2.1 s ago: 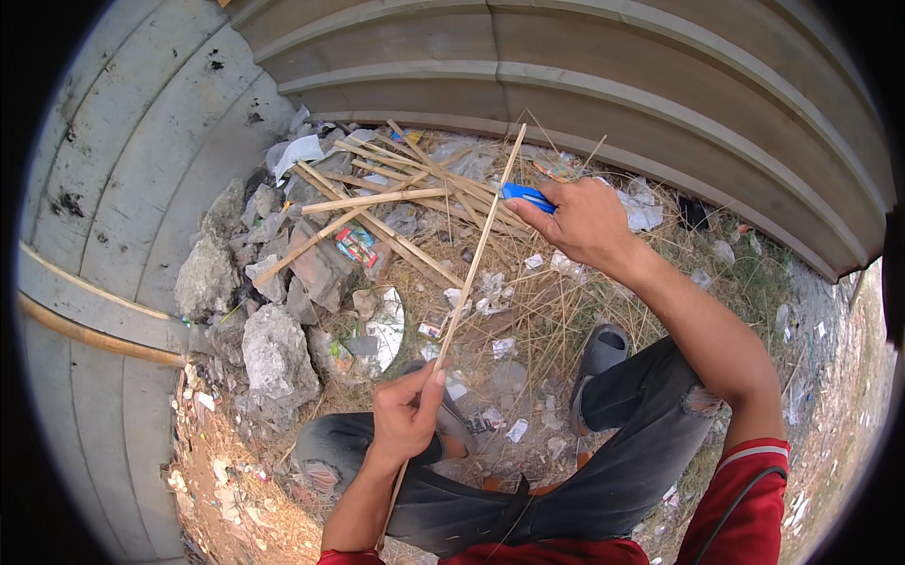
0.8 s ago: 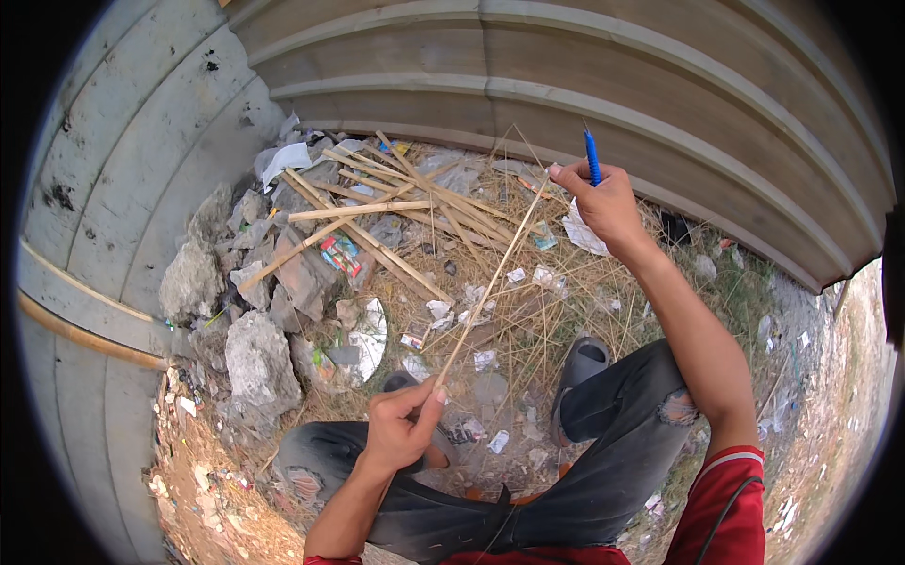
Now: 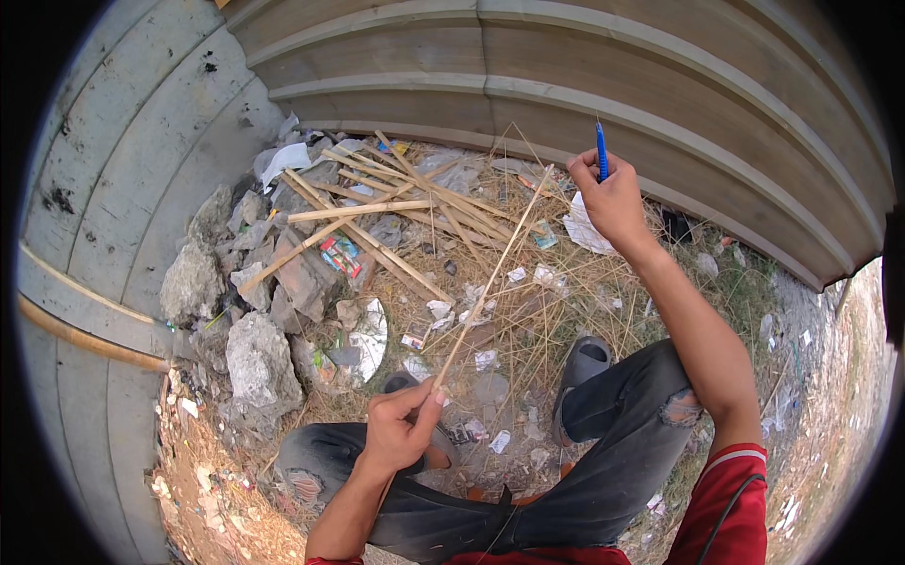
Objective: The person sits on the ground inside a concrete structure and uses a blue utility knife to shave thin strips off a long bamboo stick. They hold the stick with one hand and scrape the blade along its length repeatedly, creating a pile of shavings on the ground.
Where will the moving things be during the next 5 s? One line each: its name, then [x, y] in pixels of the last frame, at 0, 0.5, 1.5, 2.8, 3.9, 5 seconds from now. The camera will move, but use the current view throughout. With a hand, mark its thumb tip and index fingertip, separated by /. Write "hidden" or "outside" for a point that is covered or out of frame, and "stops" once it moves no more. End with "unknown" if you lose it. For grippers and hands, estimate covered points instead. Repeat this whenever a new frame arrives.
long thin bamboo stick: [461, 340] [463, 342] [471, 343] [440, 341] stops
blue utility knife: [602, 154] [579, 171] [581, 149] [505, 247] [594, 153] [537, 187]
left hand: [439, 395]/[440, 378] [442, 396]/[441, 379] [434, 399]/[447, 395] [424, 386]/[430, 377] stops
right hand: [564, 162]/[570, 177] [541, 189]/[554, 206] [562, 150]/[589, 176] [487, 268]/[521, 269] [580, 150]/[603, 186] [520, 199]/[553, 213]

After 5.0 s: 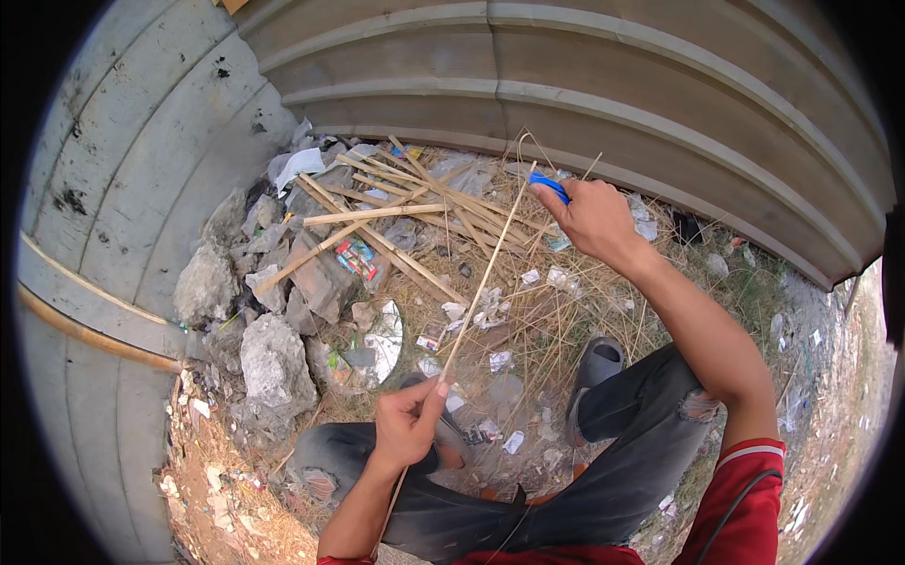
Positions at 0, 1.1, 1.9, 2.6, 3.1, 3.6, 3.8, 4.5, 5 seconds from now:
long thin bamboo stick: [458, 343] [467, 333] [471, 337] [481, 318] [478, 318] [472, 315] [469, 313] [466, 313] [476, 325]
blue utility knife: [553, 188] [561, 208] [612, 157] [556, 200] [555, 213] [544, 217] [519, 260] [478, 308] [499, 305]
left hand: [439, 387]/[448, 380] [452, 382]/[456, 369] [446, 393]/[456, 386] [456, 386]/[467, 363] [456, 392]/[454, 360] [452, 387]/[447, 356] [451, 389]/[447, 358] [446, 386]/[444, 356] [454, 386]/[453, 354]
right hand: [537, 199]/[569, 214] [566, 218]/[579, 219] [613, 168]/[623, 180] [518, 223]/[531, 242] [548, 218]/[554, 222] [526, 234]/[545, 256] [512, 252]/[531, 273] [478, 308]/[515, 333] [480, 331]/[500, 333]

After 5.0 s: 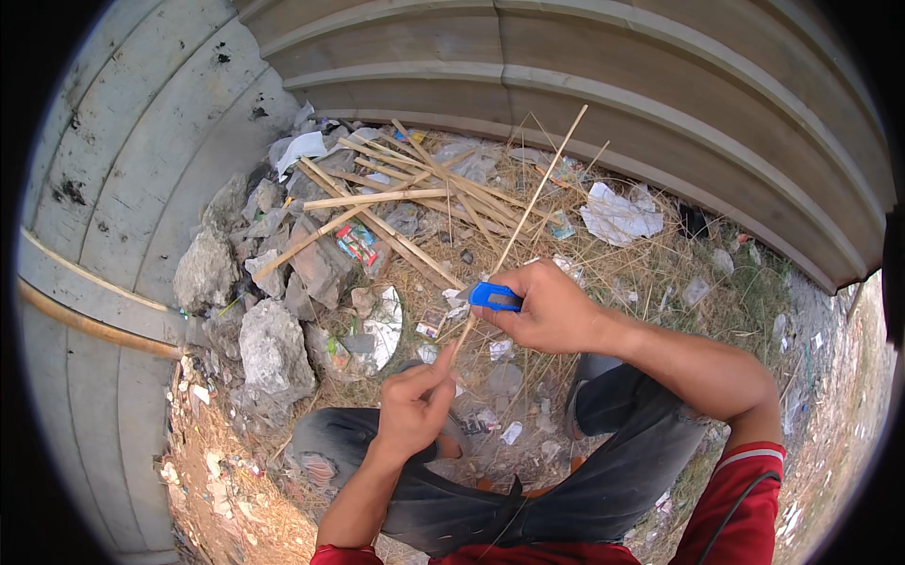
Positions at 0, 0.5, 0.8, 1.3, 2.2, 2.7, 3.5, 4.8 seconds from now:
long thin bamboo stick: [474, 316] [470, 304] [461, 302] [467, 302] [468, 305] [472, 311] [464, 296] [502, 257]
blue utility knife: [498, 297] [539, 211] [511, 248] [499, 284] [478, 292] [503, 279] [517, 249] [546, 211]
left hand: [450, 378]/[450, 346] [448, 377]/[445, 346] [446, 373]/[444, 343] [444, 372]/[444, 342] [449, 378]/[449, 348] [451, 367]/[454, 333] [448, 363]/[455, 337] [467, 386]/[470, 345]
right hand: [478, 323]/[499, 325] [520, 219]/[546, 246] [491, 264]/[520, 282] [480, 289]/[513, 318] [481, 290]/[521, 323] [478, 297]/[508, 305] [481, 270]/[497, 279] [509, 236]/[520, 234]

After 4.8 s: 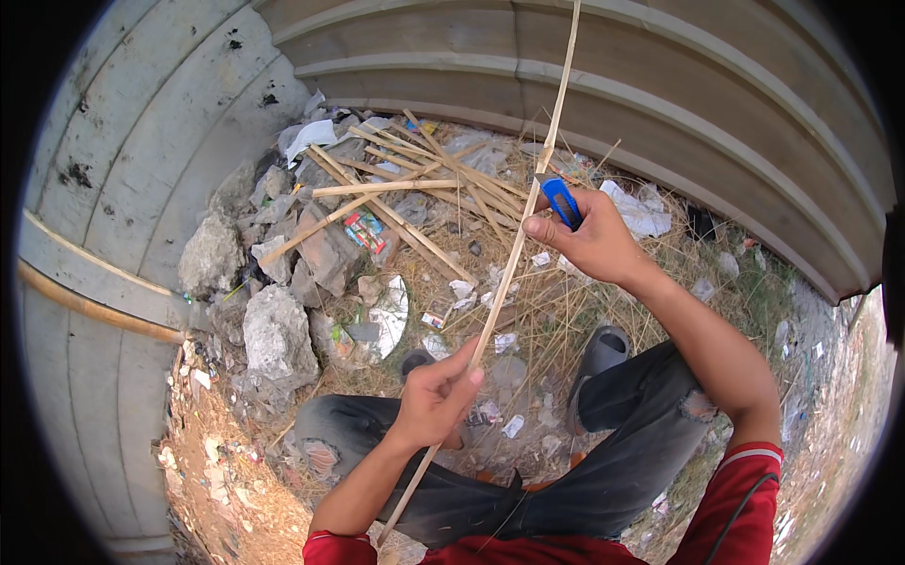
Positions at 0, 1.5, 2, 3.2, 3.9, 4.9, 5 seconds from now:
long thin bamboo stick: [518, 247] [510, 275] [531, 279] [478, 302] [478, 289] [542, 245] [541, 241]
blue utility knife: [563, 203] [593, 177] [608, 155] [515, 245] [524, 226] [580, 189] [589, 189]
left hand: [476, 375]/[481, 334] [472, 369]/[488, 342] [489, 379]/[492, 351] [479, 346]/[481, 311] [472, 352]/[473, 313] [471, 385]/[489, 365] [470, 384]/[490, 365]
right hand: [526, 226]/[535, 225] [561, 188]/[581, 191] [585, 166]/[587, 161] [533, 245]/[547, 243] [486, 242]/[514, 262] [579, 186]/[589, 192] [575, 190]/[591, 193]

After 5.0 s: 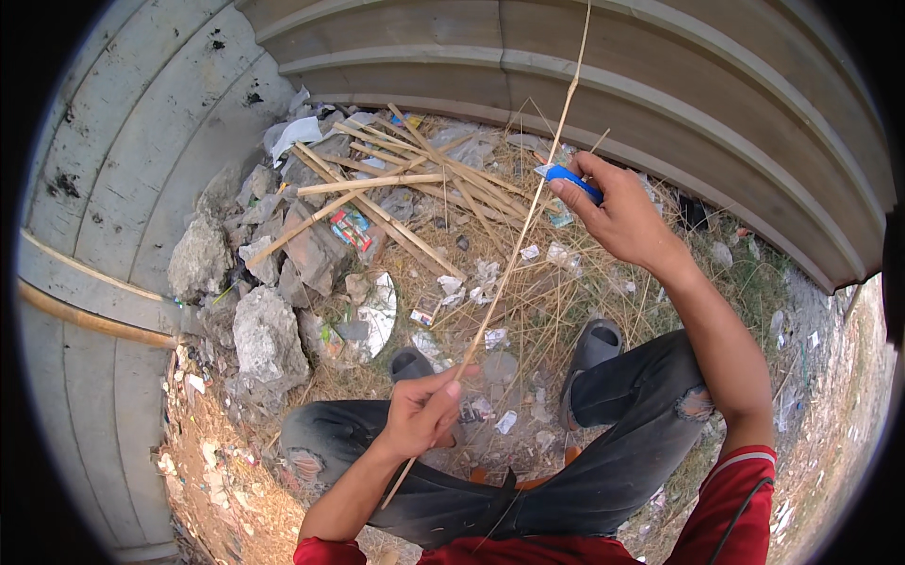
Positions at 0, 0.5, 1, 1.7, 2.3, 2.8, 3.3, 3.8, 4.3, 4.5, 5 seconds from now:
long thin bamboo stick: [523, 237] [498, 240] [491, 243] [493, 244] [483, 242] [481, 244] [483, 248] [471, 250] [465, 249] [478, 244] [417, 223]
blue utility knife: [573, 182] [540, 222] [524, 236] [515, 259] [494, 295] [491, 299] [481, 295] [503, 321] [476, 311] [483, 347] [464, 295]
left hand: [455, 386]/[475, 366] [442, 378]/[464, 361] [436, 379]/[459, 361] [441, 375]/[463, 358] [435, 371]/[457, 353] [434, 366]/[458, 350] [436, 363]/[460, 349] [429, 357]/[454, 345] [429, 351]/[452, 341] [432, 351]/[456, 340] [450, 343]/[442, 313]
right hand: [557, 184]/[575, 186] [527, 224]/[544, 224] [509, 242]/[525, 244] [497, 270]/[515, 267] [481, 307]/[489, 294] [480, 306]/[492, 296] [478, 305]/[492, 313] [467, 301]/[485, 333] [460, 316]/[470, 324] [450, 329]/[471, 356] [440, 320]/[456, 305]

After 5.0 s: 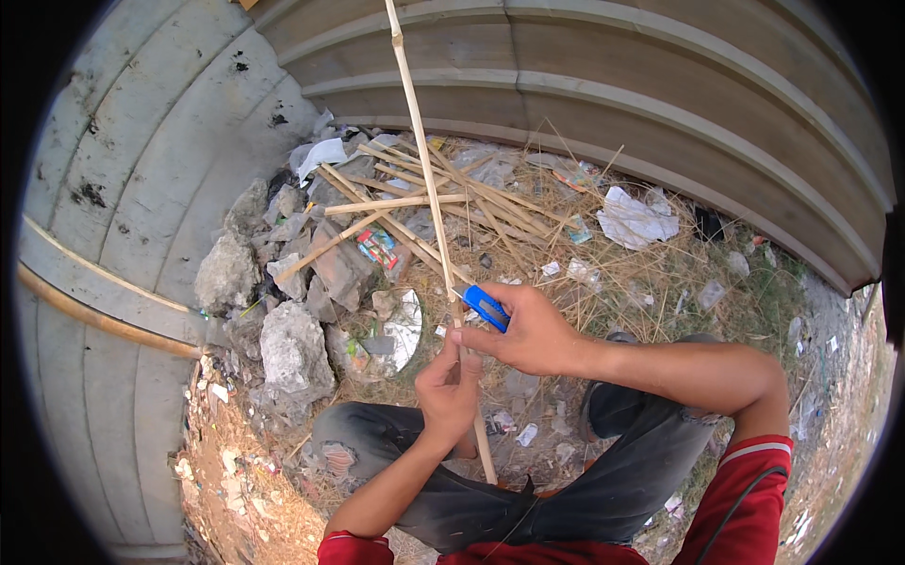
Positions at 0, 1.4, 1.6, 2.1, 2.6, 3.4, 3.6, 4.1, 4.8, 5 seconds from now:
long thin bamboo stick: [441, 240] [447, 318] [441, 314] [439, 314] [448, 316] [444, 327] [442, 332] [452, 332] [453, 333] [457, 326]
blue utility knife: [485, 307] [473, 332] [469, 330] [470, 319] [473, 317] [467, 315] [465, 323] [480, 295] [503, 263] [507, 254]
left hand: [472, 351]/[465, 324] [438, 323]/[454, 299] [450, 326]/[461, 306] [455, 322]/[465, 330] [445, 331]/[467, 341] [443, 340]/[468, 333] [436, 348]/[465, 341] [454, 347]/[466, 334] [455, 352]/[461, 332] [449, 341]/[459, 322]
right hand: [463, 329]/[477, 316] [470, 344]/[489, 330] [467, 346]/[482, 330] [470, 335]/[486, 322] [475, 331]/[497, 316] [474, 329]/[491, 307] [475, 336]/[492, 317] [468, 328]/[488, 294] [488, 298]/[505, 294] [480, 277]/[499, 260]

